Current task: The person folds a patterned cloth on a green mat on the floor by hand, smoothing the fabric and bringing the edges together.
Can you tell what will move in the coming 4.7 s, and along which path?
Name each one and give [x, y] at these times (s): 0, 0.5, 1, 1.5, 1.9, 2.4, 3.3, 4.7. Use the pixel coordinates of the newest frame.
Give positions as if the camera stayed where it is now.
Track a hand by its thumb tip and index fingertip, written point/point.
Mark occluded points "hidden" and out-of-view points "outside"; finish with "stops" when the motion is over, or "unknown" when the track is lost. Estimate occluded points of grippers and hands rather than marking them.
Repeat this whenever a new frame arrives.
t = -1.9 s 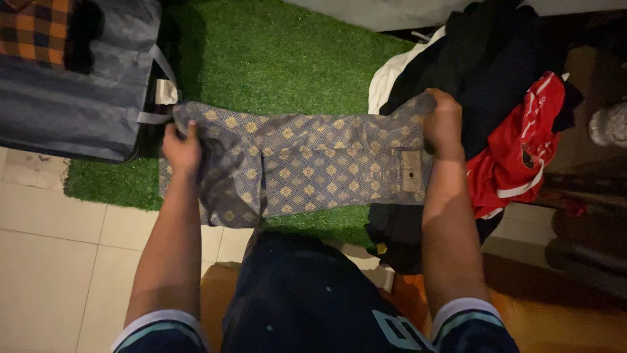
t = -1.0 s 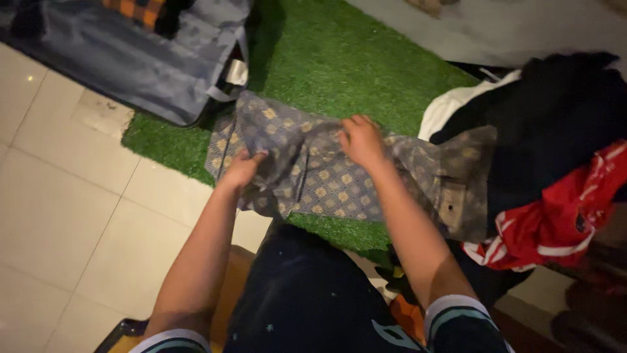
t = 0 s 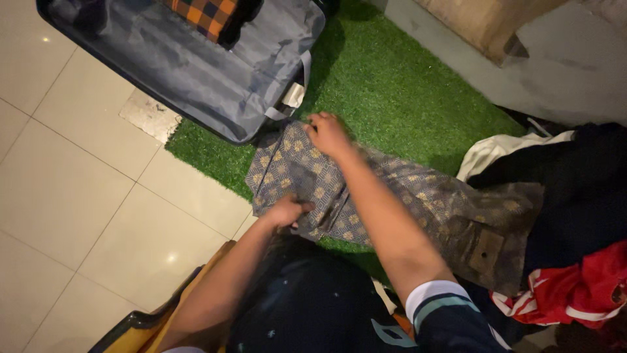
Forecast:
gray and gold patterned shirt: [387, 191] [378, 204] [373, 197] [384, 198] [400, 197] [405, 201] [393, 190] [410, 195]
left hand: [313, 208]/[307, 205] [300, 147]/[282, 143] [292, 136]/[277, 124] [346, 174]/[344, 153] [486, 243]/[494, 209] [519, 188]/[510, 182] [534, 200]/[547, 193] [469, 172]/[467, 163]
right hand: [306, 127]/[309, 118] [378, 151]/[381, 144] [417, 190]/[437, 172] [537, 212]/[556, 205] [544, 218]/[551, 213] [555, 219]/[579, 216] [476, 189]/[475, 186] [581, 213]/[594, 189]

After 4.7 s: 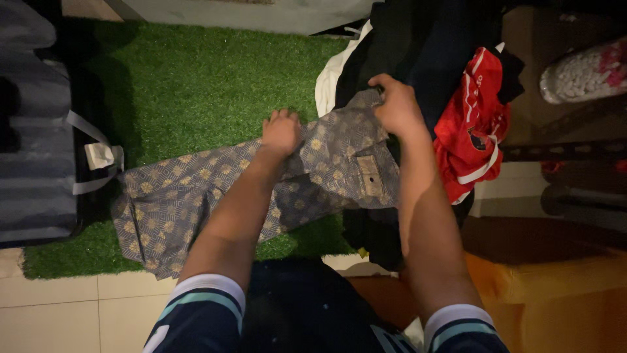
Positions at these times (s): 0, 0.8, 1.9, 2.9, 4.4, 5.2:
gray and gold patterned shirt: [257, 186] [254, 188] [246, 198] [260, 209] [253, 204] [255, 204]
left hand: [298, 127]/[295, 118] [292, 148]/[283, 133] [167, 172]/[162, 162] [142, 169]/[133, 177] [204, 184]/[194, 172] [309, 148]/[310, 135]
right hand: [379, 108]/[373, 81] [375, 97]/[373, 84] [304, 138]/[303, 124] [215, 169]/[223, 164] [311, 147]/[318, 129] [365, 129]/[372, 126]

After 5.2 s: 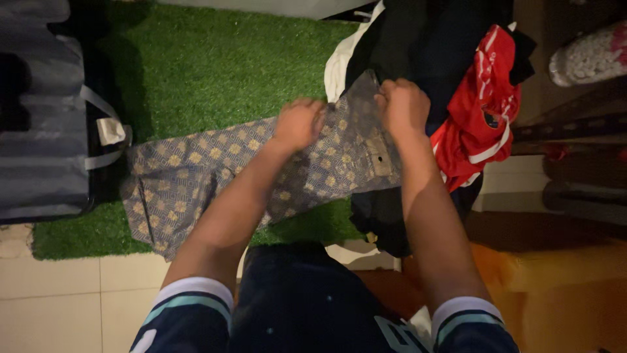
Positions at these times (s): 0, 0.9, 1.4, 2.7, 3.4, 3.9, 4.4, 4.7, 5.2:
gray and gold patterned shirt: [266, 172] [275, 160] [274, 163] [274, 160] [277, 157] [275, 149] [264, 156] [256, 160] [245, 167]
left hand: [321, 118]/[322, 105] [371, 80]/[379, 68] [367, 72]/[363, 70] [343, 91]/[339, 88] [329, 129]/[321, 117] [323, 157]/[316, 126] [298, 162]/[279, 135] [274, 169]/[253, 142] [241, 176]/[224, 154]
right hand: [378, 98]/[385, 95] [389, 110]/[397, 95] [391, 105]/[395, 107] [389, 87]/[406, 58] [396, 84]/[404, 51] [302, 144]/[304, 119] [354, 99]/[373, 85] [277, 146]/[284, 120] [272, 139]/[286, 116]

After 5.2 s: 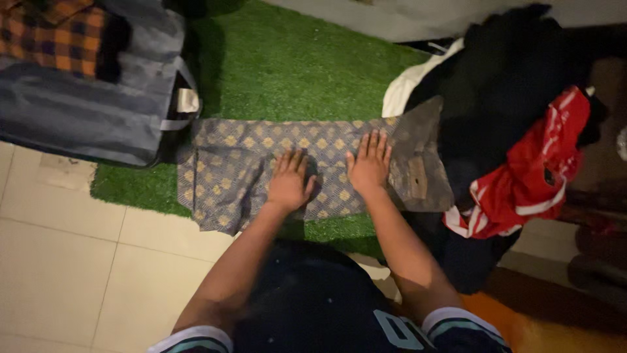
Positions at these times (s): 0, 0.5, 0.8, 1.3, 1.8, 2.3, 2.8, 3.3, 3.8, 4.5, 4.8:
gray and gold patterned shirt: [313, 170] [308, 182] [309, 185] [314, 180] [317, 180] [322, 178] [311, 172] [299, 180] [302, 175] stops
left hand: [313, 177]/[302, 153] [237, 177]/[229, 160] [230, 170]/[210, 143] [238, 174]/[207, 139] [243, 171]/[213, 137] [237, 185]/[221, 165] [223, 227]/[201, 224] [200, 237]/[195, 233] [220, 238]/[215, 238] [238, 228]/[248, 228] [247, 232]/[251, 221]
right hand: [350, 151]/[368, 133] [232, 168]/[232, 145] [246, 164]/[248, 139] [347, 148]/[361, 126] [387, 147]/[404, 124] [387, 147]/[401, 126] [297, 230]/[303, 219] [265, 249]/[269, 242] [243, 249]/[256, 238] [244, 263]/[252, 245] [284, 260]/[290, 245]

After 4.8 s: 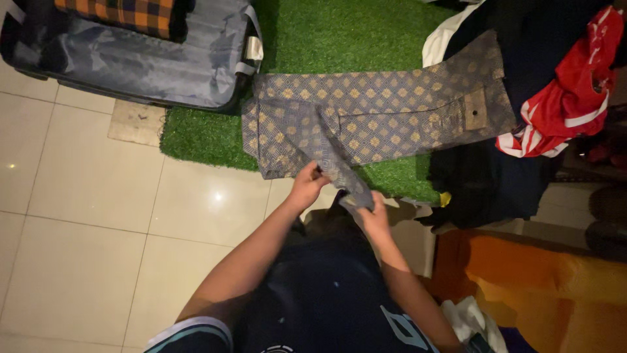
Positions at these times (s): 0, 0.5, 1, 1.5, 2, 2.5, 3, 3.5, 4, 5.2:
gray and gold patterned shirt: [375, 118] [383, 119] [385, 118] [387, 120] [385, 127] [382, 132] [378, 128] [380, 125] [383, 124] [393, 124]
left hand: [329, 175]/[330, 165] [303, 146]/[303, 126] [296, 115]/[292, 106] [297, 113]/[290, 105] [277, 103]/[275, 102] [276, 103]/[270, 105] [319, 109]/[309, 120] [312, 108]/[297, 109] [336, 103]/[325, 97] [300, 134]/[306, 119]
right hand: [359, 207]/[364, 192] [399, 190]/[413, 156] [458, 133]/[456, 111] [496, 90]/[489, 76] [495, 81]/[492, 72] [480, 93]/[479, 86] [468, 87]/[463, 80] [476, 78]/[476, 79] [484, 104]/[474, 97] [457, 151]/[442, 151]

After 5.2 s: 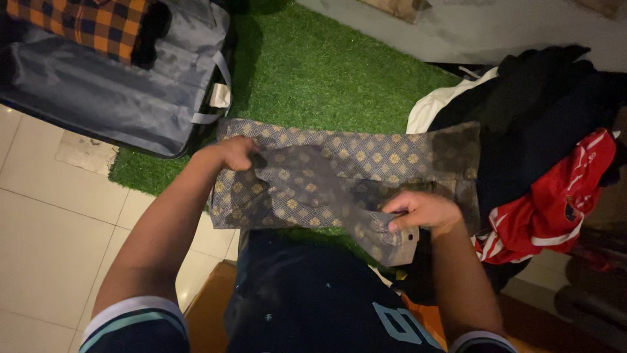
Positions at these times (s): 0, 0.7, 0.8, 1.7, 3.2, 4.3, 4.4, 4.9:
gray and gold patterned shirt: [341, 181] [337, 180] [336, 180] [329, 179] [338, 172] [353, 166] [353, 167] [346, 173]
left hand: [249, 177]/[259, 162] [250, 135]/[254, 120] [249, 127]/[253, 116] [268, 141]/[260, 128] [426, 156]/[444, 150] [468, 159]/[469, 153] [465, 160]/[469, 153] [335, 142]/[338, 123]
right hand: [390, 223]/[380, 218] [396, 142]/[397, 136] [392, 144]/[391, 135] [407, 156]/[415, 139] [446, 197]/[459, 186] [432, 188]/[441, 181] [433, 182]/[440, 177] [418, 184]/[427, 180]

